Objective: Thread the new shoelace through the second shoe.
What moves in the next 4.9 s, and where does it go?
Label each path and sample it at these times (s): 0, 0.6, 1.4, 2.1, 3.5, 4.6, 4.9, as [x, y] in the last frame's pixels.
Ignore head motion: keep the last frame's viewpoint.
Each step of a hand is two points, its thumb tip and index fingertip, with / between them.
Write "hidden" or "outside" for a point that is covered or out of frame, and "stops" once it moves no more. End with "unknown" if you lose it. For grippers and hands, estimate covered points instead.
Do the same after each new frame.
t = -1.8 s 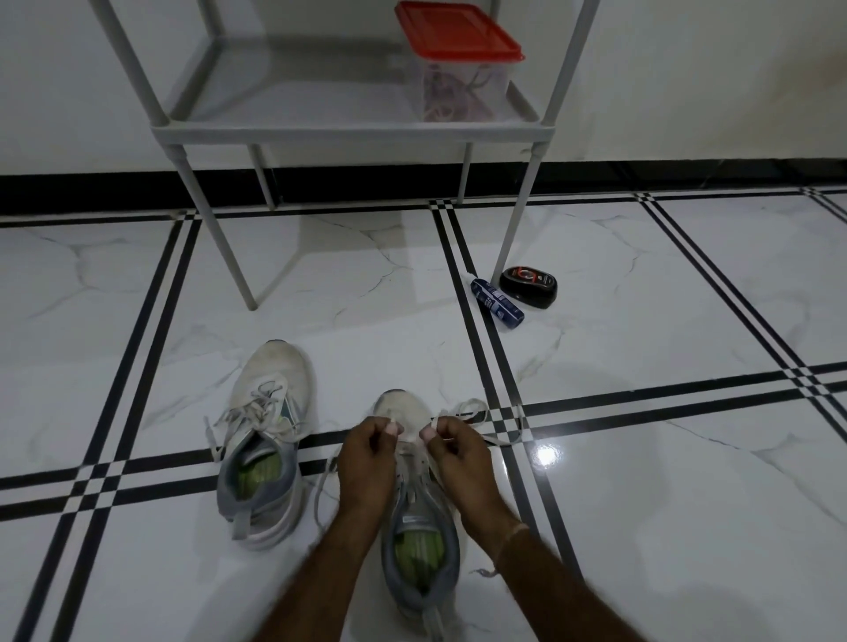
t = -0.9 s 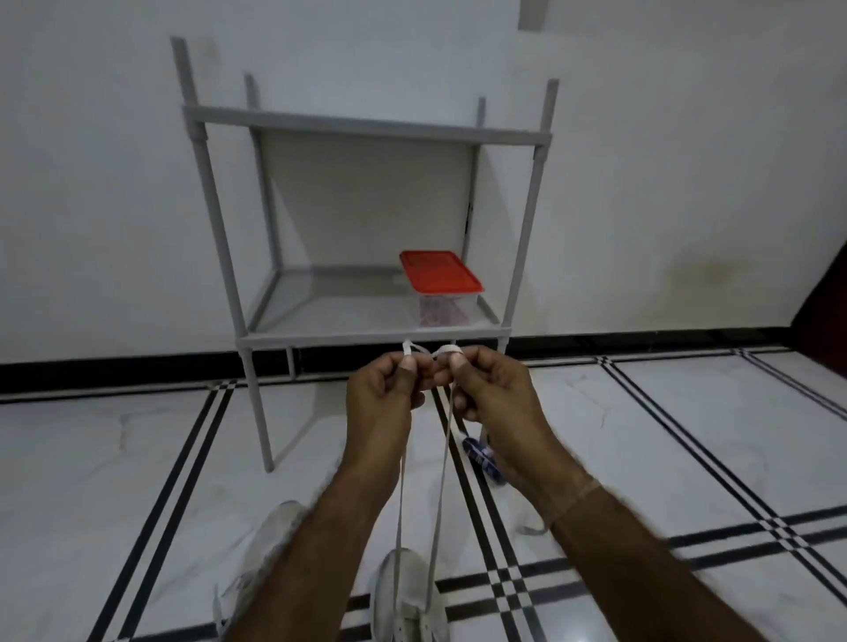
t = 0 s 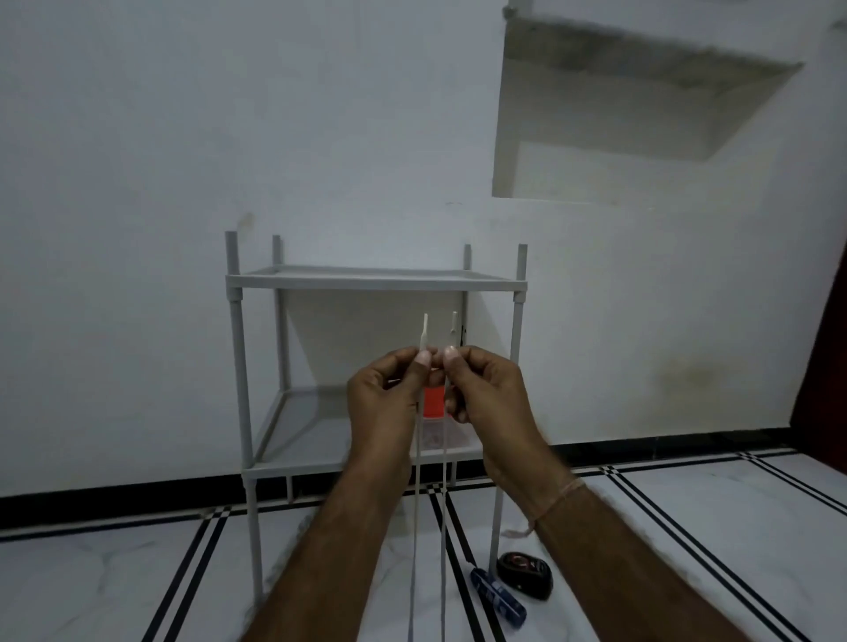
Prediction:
white shoelace: [442, 463] [426, 469] [414, 606] outside outside outside outside
left hand: [428, 353]/[436, 348] [428, 381]/[451, 399] [400, 521]/[412, 534] outside outside outside outside
right hand: [452, 351]/[433, 359] [443, 331]/[423, 343] [409, 619]/[408, 617] outside outside outside outside

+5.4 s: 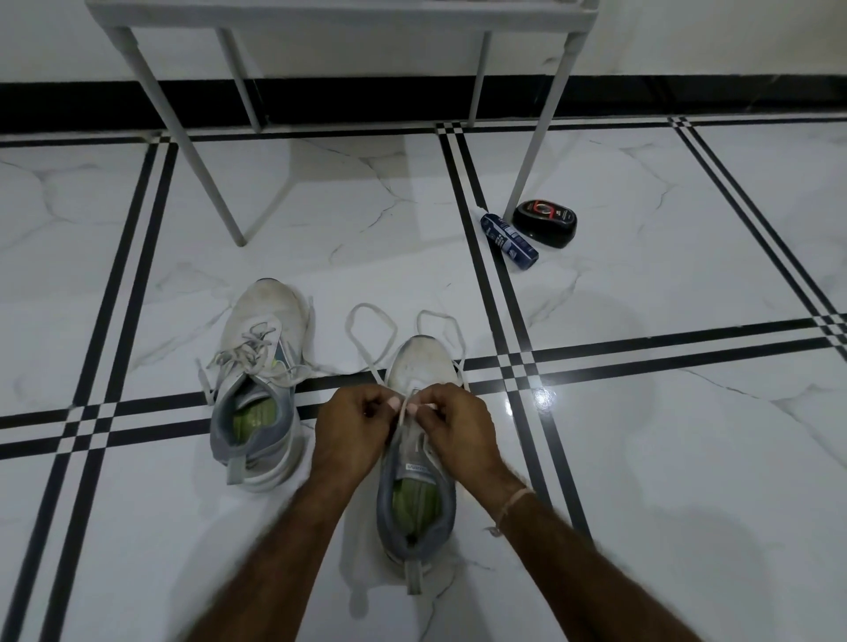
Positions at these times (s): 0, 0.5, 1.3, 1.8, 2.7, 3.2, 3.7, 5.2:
white shoelace: [397, 389] [398, 397] [383, 408] [377, 395] [391, 409] [400, 380] [431, 346] [407, 406]
white sneaker with green insole: [418, 451] [418, 452] [417, 464] [415, 457] [415, 467] stops
left hand: [402, 400]/[409, 406] [376, 403]/[381, 402] [361, 355]/[351, 360] [374, 374]/[362, 377] [368, 435]/[360, 419] [408, 364]/[407, 377] [445, 342]/[444, 339] [414, 396]/[415, 398]
right hand: [414, 405]/[410, 405] [400, 420]/[420, 426] [408, 430]/[423, 420] [413, 435]/[437, 391] [414, 432]/[428, 387] [415, 350]/[392, 373] [440, 328]/[427, 326] [421, 388]/[417, 388]

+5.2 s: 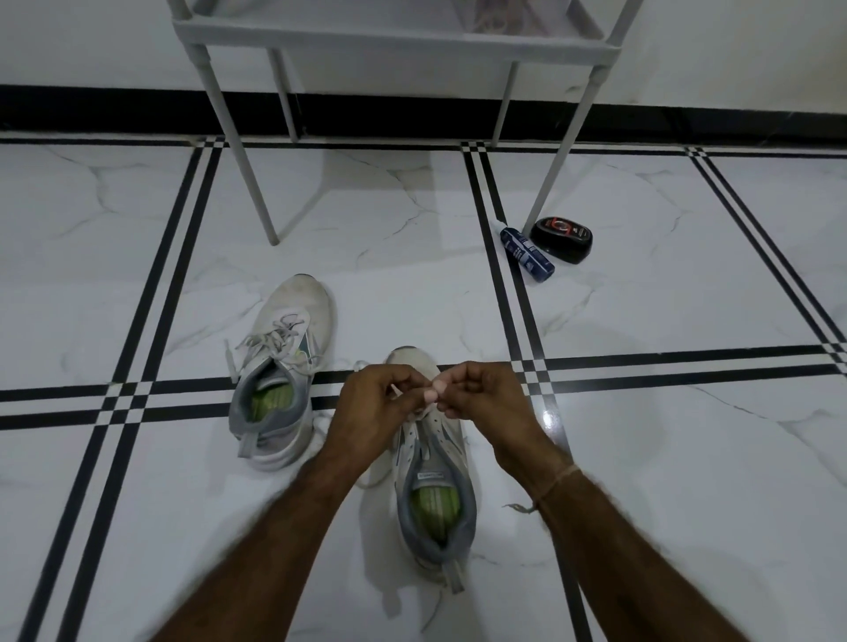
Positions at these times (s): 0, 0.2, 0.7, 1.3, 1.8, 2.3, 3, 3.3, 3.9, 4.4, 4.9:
white shoelace: [426, 402] [424, 405] [420, 412] [417, 415] [427, 420] [424, 416] [420, 414] [437, 416] [427, 415] [424, 415] [426, 403]
white sneaker with green insole: [431, 463] [433, 465] [433, 463] [424, 465] [423, 470] [426, 457] [419, 462] [409, 464] [413, 464] [420, 463] [425, 454]
left hand: [434, 393]/[435, 395] [419, 394]/[418, 397] [434, 420]/[427, 419] [428, 423]/[427, 424] [435, 425]/[434, 428] [437, 423]/[425, 422] [431, 438]/[390, 380] [416, 440]/[377, 388] [418, 430]/[397, 421] [413, 423]/[403, 418] [415, 426]/[402, 414]
right hand: [440, 386]/[436, 387] [427, 428]/[439, 402] [458, 427]/[453, 424] [449, 431]/[444, 425] [452, 426]/[439, 425] [526, 348]/[523, 356] [437, 413]/[452, 428] [535, 337]/[532, 360] [442, 422]/[447, 409] [475, 407]/[476, 406] [440, 399]/[439, 408]

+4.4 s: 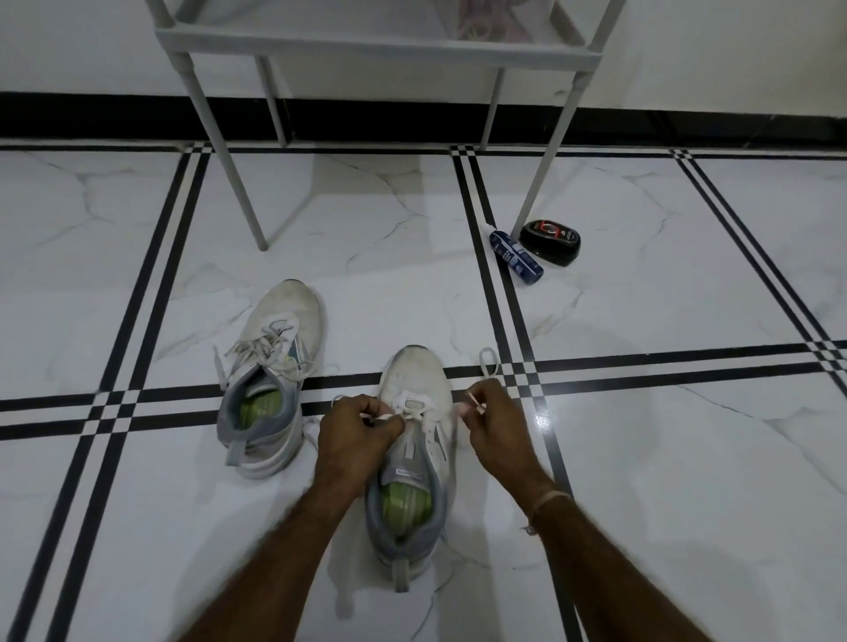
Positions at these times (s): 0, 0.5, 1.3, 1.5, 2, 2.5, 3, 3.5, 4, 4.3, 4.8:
white shoelace: [414, 412] [416, 401] [408, 412] [409, 416] [384, 389] [402, 411] [410, 398] [408, 391] [417, 400] [387, 389] [414, 377]
white sneaker with green insole: [410, 461] [416, 451] [415, 449] [420, 453] [420, 447] [420, 450] [426, 438] [424, 433] [432, 445] [427, 440] [427, 440]
left hand: [403, 421]/[393, 416] [405, 424]/[392, 412] [397, 418]/[401, 411] [395, 415]/[402, 414] [313, 333]/[316, 324] [388, 383]/[391, 398] [401, 410]/[394, 418] [383, 389]/[385, 413] [398, 405]/[398, 391] [373, 376]/[372, 365] [383, 348]/[380, 341]
right hand: [466, 403]/[466, 402] [430, 396]/[429, 405] [410, 414]/[416, 412] [419, 422]/[414, 415] [400, 429]/[404, 409] [406, 453]/[440, 403] [439, 410]/[460, 420] [441, 408]/[458, 417] [439, 399]/[455, 416] [390, 393]/[404, 407] [468, 336]/[456, 340]

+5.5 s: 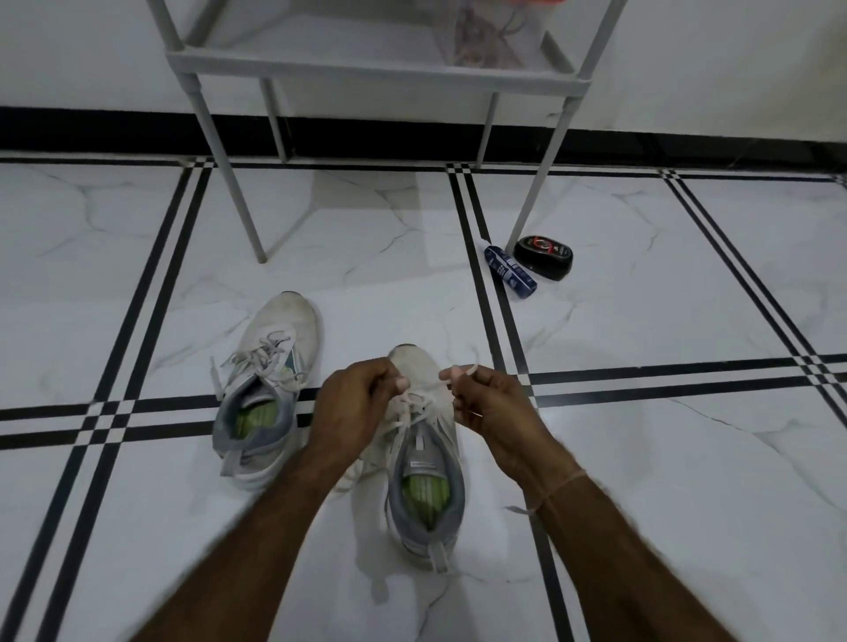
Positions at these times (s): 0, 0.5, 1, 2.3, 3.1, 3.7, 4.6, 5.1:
white shoelace: [414, 401] [418, 404] [421, 410] [420, 417] [419, 424] [403, 423] [417, 415] [405, 411]
white sneaker with green insole: [423, 454] [423, 454] [423, 454] [417, 454] [406, 461] [403, 461] [417, 459] [412, 455]
left hand: [405, 374]/[394, 391] [419, 386]/[419, 392] [422, 399]/[421, 403] [424, 419]/[419, 419] [418, 447]/[407, 426] [414, 448]/[367, 422] [411, 433]/[384, 419] [384, 428]/[392, 437]
right hand: [451, 374]/[441, 378] [436, 387]/[434, 389] [437, 410]/[442, 399] [444, 428]/[435, 425] [462, 381]/[466, 382] [428, 429]/[440, 434] [478, 383]/[479, 359] [416, 421]/[413, 421]

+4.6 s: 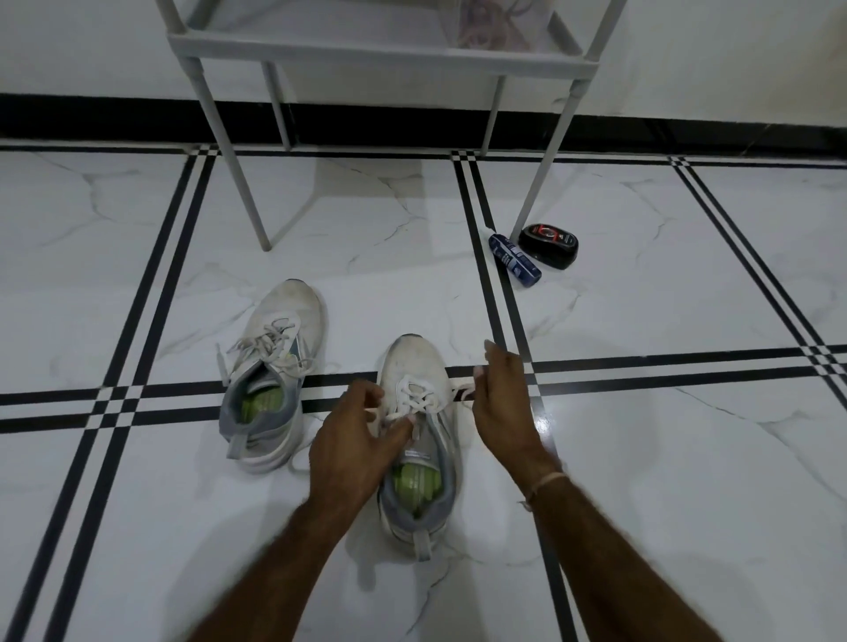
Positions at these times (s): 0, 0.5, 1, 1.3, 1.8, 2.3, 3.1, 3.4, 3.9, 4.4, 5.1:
white shoelace: [418, 401] [406, 397] [408, 400] [404, 403] [415, 401] [407, 395] [402, 400] [412, 403] [406, 386] [413, 385] [434, 368]
left hand: [411, 419]/[385, 405] [385, 414]/[393, 422] [392, 413]/[399, 416] [382, 416]/[395, 421] [379, 401]/[384, 414] [389, 411]/[382, 430] [339, 387]/[346, 399] [390, 420]/[388, 405] [379, 376]/[367, 360] [370, 353]/[360, 357] [435, 349]/[437, 369]
right hand: [479, 370]/[480, 347] [417, 408]/[414, 407] [404, 412]/[403, 413] [399, 422]/[414, 414] [423, 426]/[439, 420] [416, 414]/[442, 419] [429, 409]/[448, 424] [433, 413]/[452, 423] [406, 370]/[410, 388] [485, 323]/[477, 331] [459, 330]/[442, 335]

